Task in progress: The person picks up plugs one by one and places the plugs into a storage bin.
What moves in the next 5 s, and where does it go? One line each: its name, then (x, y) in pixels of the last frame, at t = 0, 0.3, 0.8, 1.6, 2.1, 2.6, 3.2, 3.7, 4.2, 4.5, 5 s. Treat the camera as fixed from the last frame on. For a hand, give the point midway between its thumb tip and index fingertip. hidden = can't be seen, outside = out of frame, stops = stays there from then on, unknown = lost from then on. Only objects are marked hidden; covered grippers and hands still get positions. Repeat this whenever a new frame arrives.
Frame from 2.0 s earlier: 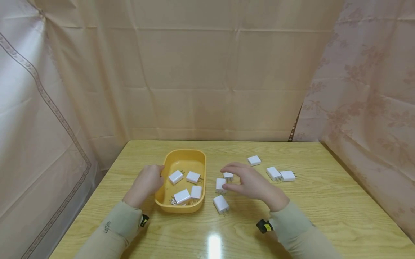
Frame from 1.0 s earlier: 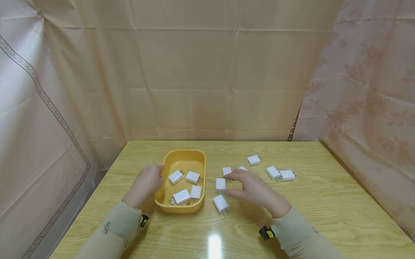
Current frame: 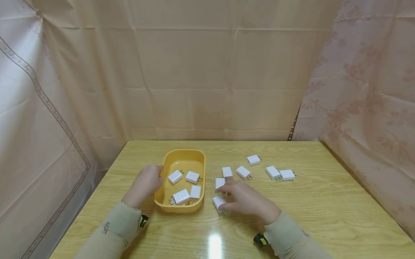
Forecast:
white plug adapter: (219, 204) (219, 204) (220, 204) (221, 204) (221, 204) (223, 200) (230, 187) (231, 185) (227, 180) (224, 178) (215, 174)
right hand: (218, 200) (218, 201) (217, 204) (218, 205) (218, 205) (219, 201) (226, 189) (228, 186) (224, 182) (221, 180) (211, 176)

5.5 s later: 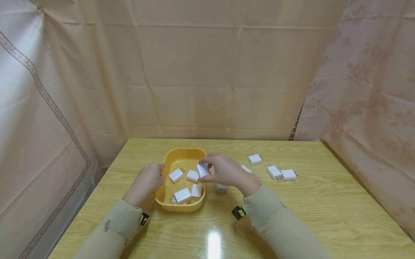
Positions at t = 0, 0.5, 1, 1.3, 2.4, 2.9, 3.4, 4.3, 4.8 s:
white plug adapter: (204, 170) (198, 170) (196, 173) (195, 175) (194, 182) stops
right hand: (200, 172) (195, 172) (192, 174) (191, 176) (191, 179) (192, 177) (197, 174) (216, 166) (225, 166)

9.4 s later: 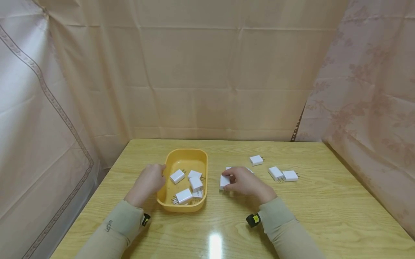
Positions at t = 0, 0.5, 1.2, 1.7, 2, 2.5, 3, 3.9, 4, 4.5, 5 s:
white plug adapter: (225, 181) (229, 176) (231, 169) (232, 169) (229, 169) (221, 168) (207, 169) (192, 174) (192, 174) (189, 178) (173, 187)
right hand: (223, 182) (227, 178) (230, 171) (230, 171) (227, 171) (219, 169) (206, 170) (190, 175) stops

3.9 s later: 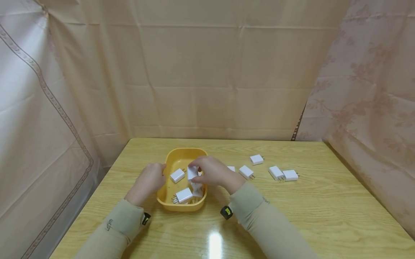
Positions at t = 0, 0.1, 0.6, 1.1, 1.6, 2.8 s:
white plug adapter: (193, 173) (192, 173) (190, 177) (173, 186) stops
right hand: (191, 174) (190, 175) (189, 175) (189, 174) (191, 171) (220, 156)

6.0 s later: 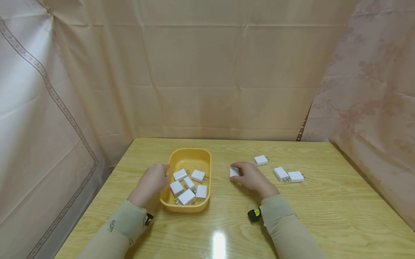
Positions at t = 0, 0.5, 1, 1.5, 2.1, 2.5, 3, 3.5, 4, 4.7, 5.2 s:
white plug adapter: (234, 171) (234, 172) (234, 171) (234, 170) (236, 166) (236, 162) (236, 162) (236, 162) (233, 163) (223, 164) (213, 167)
right hand: (231, 171) (231, 171) (231, 171) (231, 169) (233, 165) (233, 162) (234, 162) (233, 162) (230, 163) (220, 164) (210, 168)

